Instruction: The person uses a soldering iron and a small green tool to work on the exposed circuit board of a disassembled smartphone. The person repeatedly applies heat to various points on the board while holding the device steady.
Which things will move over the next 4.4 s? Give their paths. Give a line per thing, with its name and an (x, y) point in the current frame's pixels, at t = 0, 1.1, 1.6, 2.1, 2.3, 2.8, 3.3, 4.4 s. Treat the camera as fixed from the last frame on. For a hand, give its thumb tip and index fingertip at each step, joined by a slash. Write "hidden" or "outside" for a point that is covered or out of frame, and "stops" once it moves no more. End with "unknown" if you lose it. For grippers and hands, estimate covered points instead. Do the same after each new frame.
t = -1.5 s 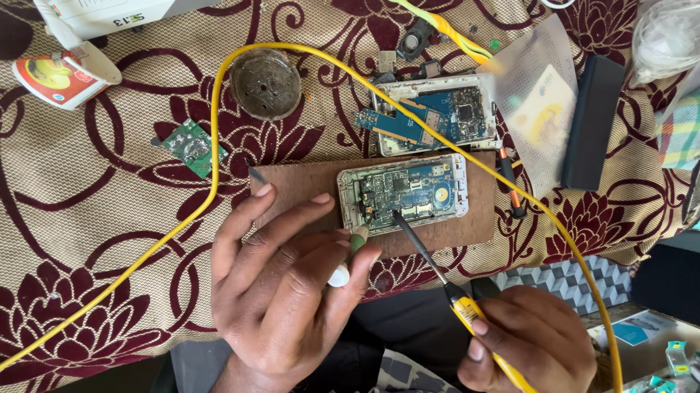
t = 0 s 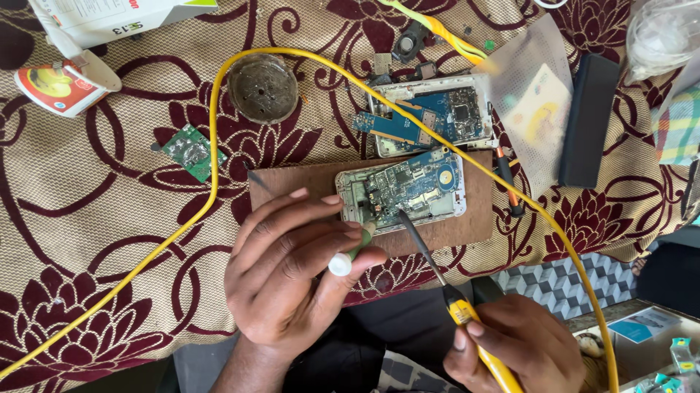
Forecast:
yellow soldering iron: (466, 319) (485, 306) (489, 302) (488, 300) (487, 298) (484, 307) (481, 293) (411, 264)
small green tool with white cap: (350, 252) (350, 250) (349, 250) (347, 249) (348, 249) (338, 252) (296, 218) hidden
white opened smartphone frame: (400, 195) (402, 193) (400, 192) (399, 192) (404, 192) (421, 199) (372, 185) (361, 200)
left hand: (385, 255)/(350, 238) (384, 256)/(352, 236) (383, 255)/(354, 239) (381, 253)/(349, 235) (384, 252)/(352, 234) (357, 249)/(346, 237) (305, 220)/(302, 198) (321, 193)/(309, 176)
right hand: (461, 323)/(474, 319) (478, 309)/(508, 305) (483, 310)/(514, 299) (480, 305)/(509, 297) (477, 304)/(507, 297) (475, 314)/(500, 313) (469, 301)/(497, 302) (454, 305)/(458, 305)

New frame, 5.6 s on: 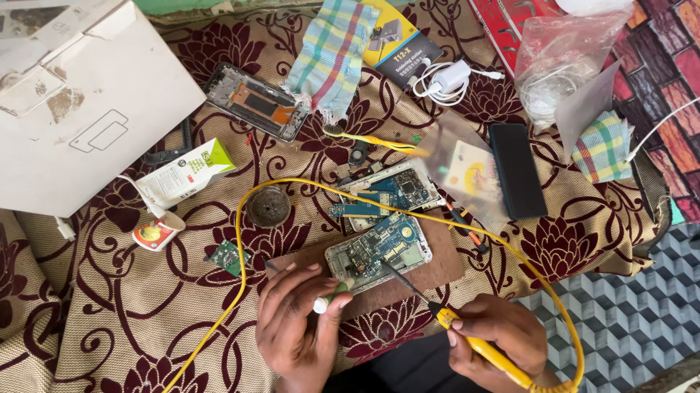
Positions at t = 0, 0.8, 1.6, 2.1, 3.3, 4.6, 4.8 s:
yellow soldering iron: (452, 322) (449, 320) (443, 325) (416, 335) (436, 327) (428, 331) (427, 332)
right hand: (448, 324)/(462, 319) (446, 324)/(457, 318) (441, 332)/(451, 323) (416, 350)/(423, 338) (435, 332)/(447, 326) (428, 340)/(435, 332) (426, 340)/(432, 334)

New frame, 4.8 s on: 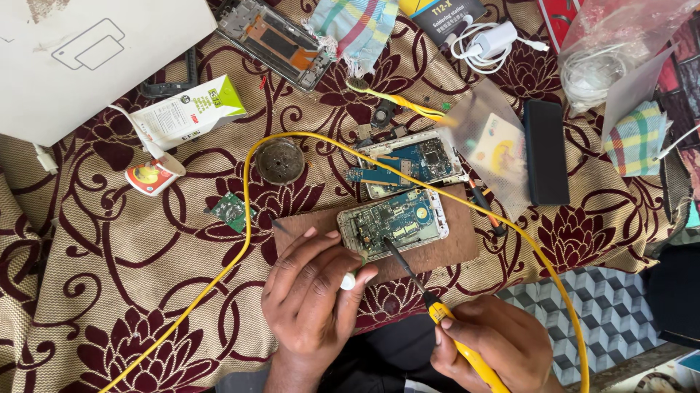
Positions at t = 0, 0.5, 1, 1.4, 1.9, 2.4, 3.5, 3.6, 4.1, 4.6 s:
yellow soldering iron: (443, 317) (459, 296) (468, 297) (467, 302) (471, 297) (465, 306) (445, 297) (444, 301) (435, 304) (435, 304)
right hand: (440, 324)/(450, 319) (453, 314)/(469, 298) (466, 303)/(484, 297) (470, 308)/(485, 299) (467, 302)/(485, 293) (461, 315)/(474, 307) (437, 303)/(447, 293) (437, 307)/(448, 299) (427, 307)/(431, 300) (428, 308)/(434, 303)

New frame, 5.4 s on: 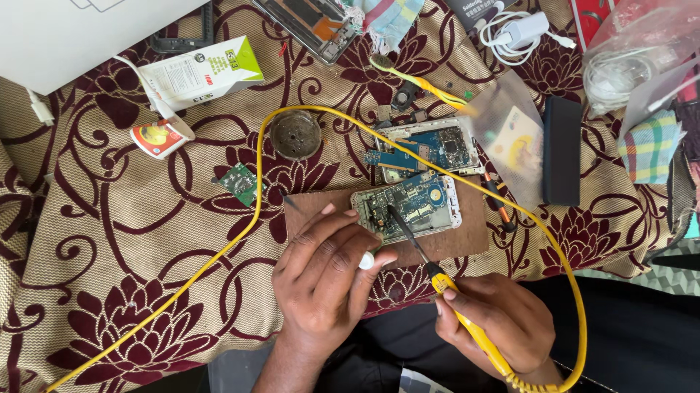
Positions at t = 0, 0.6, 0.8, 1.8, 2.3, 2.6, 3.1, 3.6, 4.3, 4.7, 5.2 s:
yellow soldering iron: (446, 288) (447, 288) (448, 287) (450, 284) (489, 235) (497, 200) (492, 172) (487, 117) (479, 128) (469, 141) (465, 145)
small green tool with white cap: (370, 255) (370, 255) (368, 256) (346, 248) (351, 250) (353, 247) (356, 244) (366, 239) (356, 232) (348, 233) (347, 232)
blue-green phone circuit board: (406, 204) (405, 203) (402, 203) (402, 203) (402, 203) (402, 203) (402, 203) (417, 196) (404, 182) (402, 181) (400, 195)
left hand: (397, 253)/(373, 237) (396, 255)/(371, 237) (397, 256)/(372, 240) (369, 249)/(348, 235) (380, 250)/(353, 234) (381, 249)/(354, 232) (386, 244)/(354, 227) (392, 245)/(359, 229) (377, 249)/(346, 233) (368, 246)/(341, 235) (364, 243)/(338, 235)
right hand: (437, 292)/(452, 287) (439, 291)/(455, 285) (438, 291)/(454, 283) (446, 288)/(456, 281) (487, 244)/(502, 234) (499, 203)/(502, 186) (503, 188)/(493, 166) (519, 100)/(487, 109) (509, 114)/(484, 115) (495, 129)/(470, 121) (491, 136)/(468, 130)

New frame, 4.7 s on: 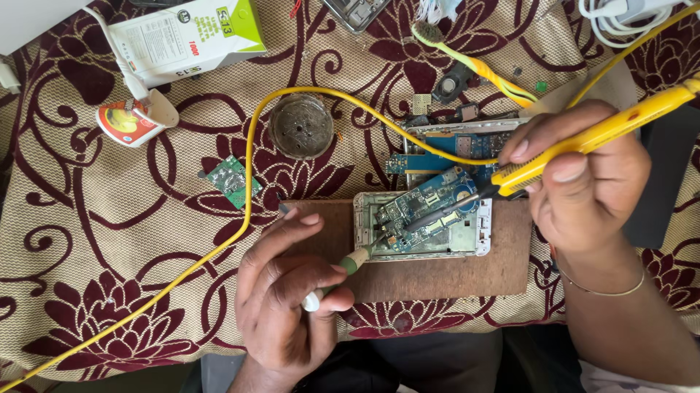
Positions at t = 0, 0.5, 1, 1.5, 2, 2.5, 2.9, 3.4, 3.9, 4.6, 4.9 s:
yellow soldering iron: (529, 172) (523, 175) (529, 172) (528, 173) (528, 173) (528, 179) (519, 197) (514, 194) (512, 190) stops
small green tool with white cap: (342, 270) (343, 267) (346, 274) (355, 283) (373, 276) (380, 279) (378, 273) (372, 268) stops
blue-green phone circuit board: (427, 207) (420, 224) stops
left hand: (362, 294)/(336, 268) (359, 288)/(333, 265) (374, 320)/(340, 280) (388, 334)/(349, 298) (417, 331)/(372, 287) (427, 331)/(381, 293) (430, 327)/(379, 286) (418, 319)/(373, 274) stops
right hand: (572, 170)/(540, 141) (564, 177)/(534, 150) (581, 173)/(549, 150) (581, 170)/(550, 149) (587, 171)/(554, 149) (583, 191)/(561, 157) (573, 224)/(555, 171) (560, 220)/(543, 170) (549, 212)/(530, 166) (543, 203)/(528, 159) (542, 206)/(528, 162)

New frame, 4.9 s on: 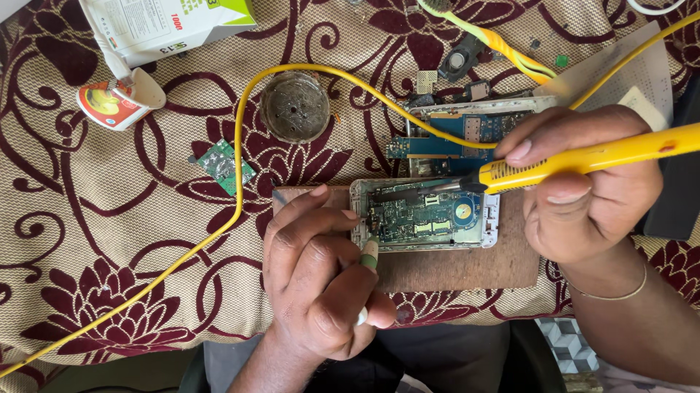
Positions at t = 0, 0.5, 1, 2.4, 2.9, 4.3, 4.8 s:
yellow soldering iron: (523, 172) (522, 176) (521, 175) (525, 166) (527, 165) (551, 161) (550, 180)
small green tool with white cap: (369, 263) (369, 263) (369, 261) (369, 264) (370, 265) (361, 247) (355, 278)
blue-green phone circuit board: (423, 213) (423, 213) (423, 213) (424, 209) (426, 211) (421, 205) (425, 246)
white opened smartphone frame: (424, 214) (425, 214) (425, 211) (426, 215) (428, 217) (425, 212) (428, 239)
left hand: (413, 322)/(368, 269) (414, 320)/(370, 268) (411, 318)/(368, 265) (412, 320)/(370, 268) (412, 315)/(372, 267) (394, 295)/(358, 254) (392, 280)/(354, 267)
right hand: (563, 196)/(548, 141) (563, 200)/(548, 144) (565, 204)/(552, 148) (571, 184)/(554, 142) (571, 177)/(550, 138) (615, 166)/(582, 141) (578, 188)/(563, 146)

